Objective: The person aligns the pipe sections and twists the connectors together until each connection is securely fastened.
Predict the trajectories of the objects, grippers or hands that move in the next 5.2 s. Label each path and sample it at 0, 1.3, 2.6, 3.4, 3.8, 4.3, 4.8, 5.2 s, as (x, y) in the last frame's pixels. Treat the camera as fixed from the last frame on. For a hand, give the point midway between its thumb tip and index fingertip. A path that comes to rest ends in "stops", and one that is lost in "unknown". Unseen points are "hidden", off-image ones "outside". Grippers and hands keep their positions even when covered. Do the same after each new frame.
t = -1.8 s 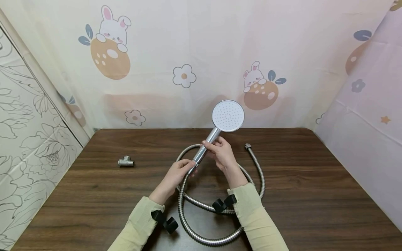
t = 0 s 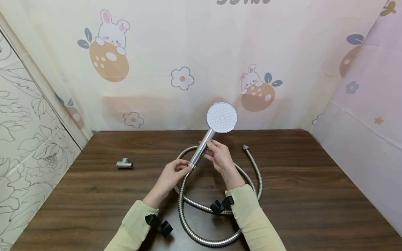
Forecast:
chrome handheld shower head: (212, 130) (209, 140) (206, 146) (205, 149) stops
left hand: (197, 167) (195, 171) (194, 171) (194, 172) (193, 173) (193, 175) (192, 173) (185, 168)
right hand: (211, 141) (209, 150) (206, 158) (205, 160) (206, 160) (206, 161) (208, 158) (210, 154)

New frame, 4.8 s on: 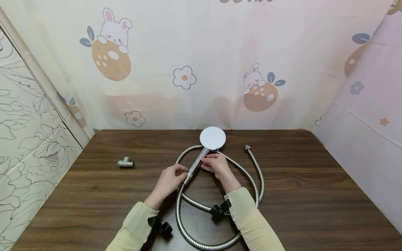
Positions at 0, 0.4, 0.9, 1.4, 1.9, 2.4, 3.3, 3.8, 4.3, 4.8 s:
left hand: (194, 173) (187, 167) (175, 157) (162, 154) (145, 156) (137, 159) (128, 161) stops
right hand: (210, 158) (212, 153) (222, 146) (234, 144) (244, 144) (251, 145) (257, 149) stops

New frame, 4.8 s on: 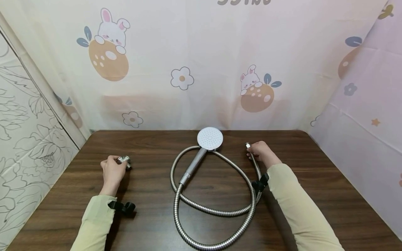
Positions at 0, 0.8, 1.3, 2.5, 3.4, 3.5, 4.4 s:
flexible metal shower hose: (209, 248) (209, 248) (209, 248) (208, 248) (203, 247) (203, 248) (198, 247)
small metal T-shaped valve: (124, 161) (129, 160) (135, 156) (148, 153) (157, 150) (159, 150) (172, 148)
left hand: (126, 161) (133, 160) (138, 156) (152, 153) (162, 148) (165, 147) (177, 147)
right hand: (254, 149) (252, 145) (250, 142) (246, 141) (231, 140) (229, 141) (218, 143)

